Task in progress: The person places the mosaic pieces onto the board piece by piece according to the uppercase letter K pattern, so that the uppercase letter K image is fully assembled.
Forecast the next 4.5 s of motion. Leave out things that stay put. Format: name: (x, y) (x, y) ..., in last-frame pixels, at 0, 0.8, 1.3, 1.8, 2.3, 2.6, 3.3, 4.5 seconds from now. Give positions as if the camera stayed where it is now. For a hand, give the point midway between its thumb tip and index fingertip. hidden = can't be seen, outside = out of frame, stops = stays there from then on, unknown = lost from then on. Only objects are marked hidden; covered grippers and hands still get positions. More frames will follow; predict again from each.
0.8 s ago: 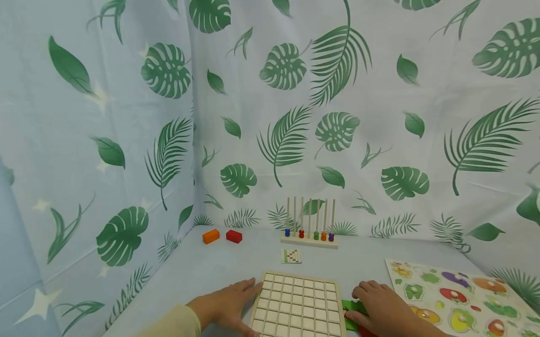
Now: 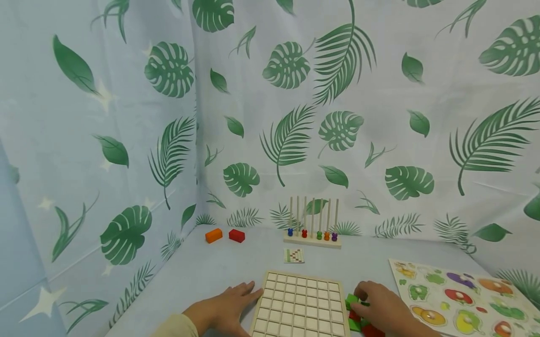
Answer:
green square mosaic tile: (351, 301) (291, 278) (280, 277) (281, 277) (280, 271) stops
right hand: (358, 302) (303, 277) (290, 275) (292, 276) (296, 271) (319, 268) (371, 299) (375, 300)

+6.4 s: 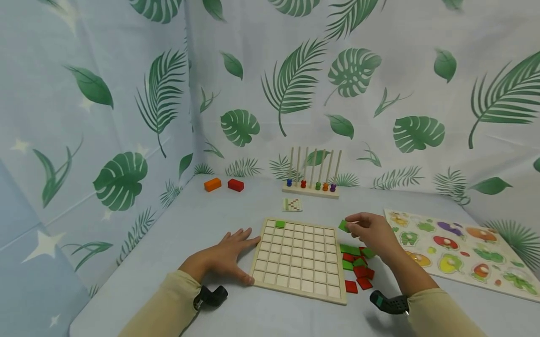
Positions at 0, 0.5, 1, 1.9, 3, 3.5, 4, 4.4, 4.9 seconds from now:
green square mosaic tile: (344, 226) (296, 226) (280, 229) stops
green square mosaic tile: (368, 253) (368, 253) (368, 253) (368, 253) (367, 253) (368, 250) (371, 246) (350, 233) (293, 236)
right hand: (353, 223) (305, 223) (291, 226) (289, 229) (375, 249) (375, 251) (377, 247) (356, 235) (301, 237)

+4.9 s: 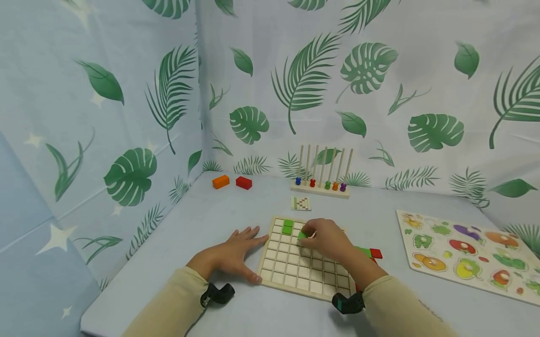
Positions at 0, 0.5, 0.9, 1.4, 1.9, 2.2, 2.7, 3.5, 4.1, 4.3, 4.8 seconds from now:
green square mosaic tile: (302, 236) (285, 236) stops
right hand: (310, 238) (293, 238) (293, 235) (293, 239) (303, 233) (327, 229) (373, 245) (376, 254) (377, 253) (378, 252) (377, 246)

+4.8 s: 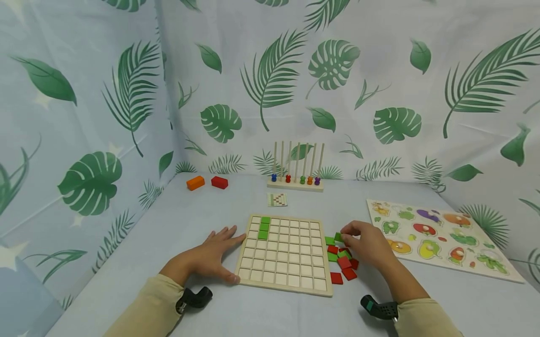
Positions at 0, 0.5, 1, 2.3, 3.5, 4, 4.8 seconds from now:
green square mosaic tile: (339, 237) (314, 233) (282, 239) (260, 243) stops
right hand: (349, 235) (324, 231) (292, 237) (271, 246) (299, 235) (332, 236) (339, 240)

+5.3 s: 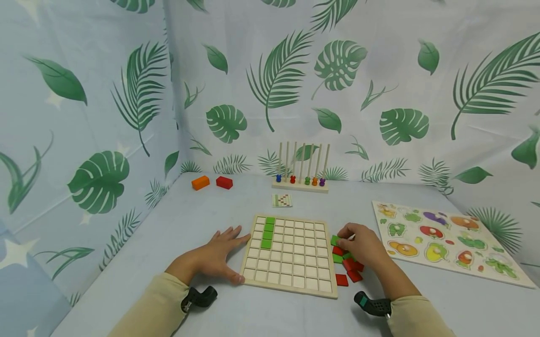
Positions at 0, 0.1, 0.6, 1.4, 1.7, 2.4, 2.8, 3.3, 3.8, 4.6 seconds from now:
green square mosaic tile: (335, 241) (335, 240) (326, 234) (268, 251) stops
right hand: (347, 240) (346, 238) (338, 232) (280, 248) (274, 250) (280, 253) (320, 245) (341, 251) stops

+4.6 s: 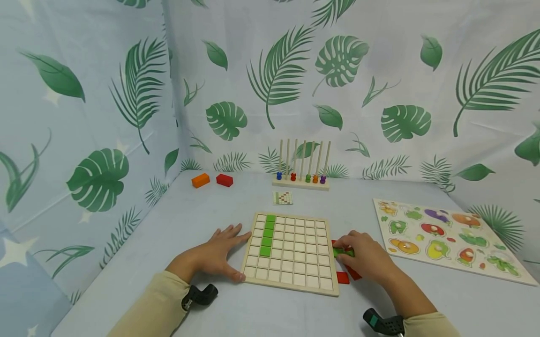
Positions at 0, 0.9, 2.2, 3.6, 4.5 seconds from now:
green square mosaic tile: (338, 252) (337, 252) (281, 256) (263, 262) (264, 261)
right hand: (343, 253) (345, 254) (289, 252) (272, 265) (300, 250)

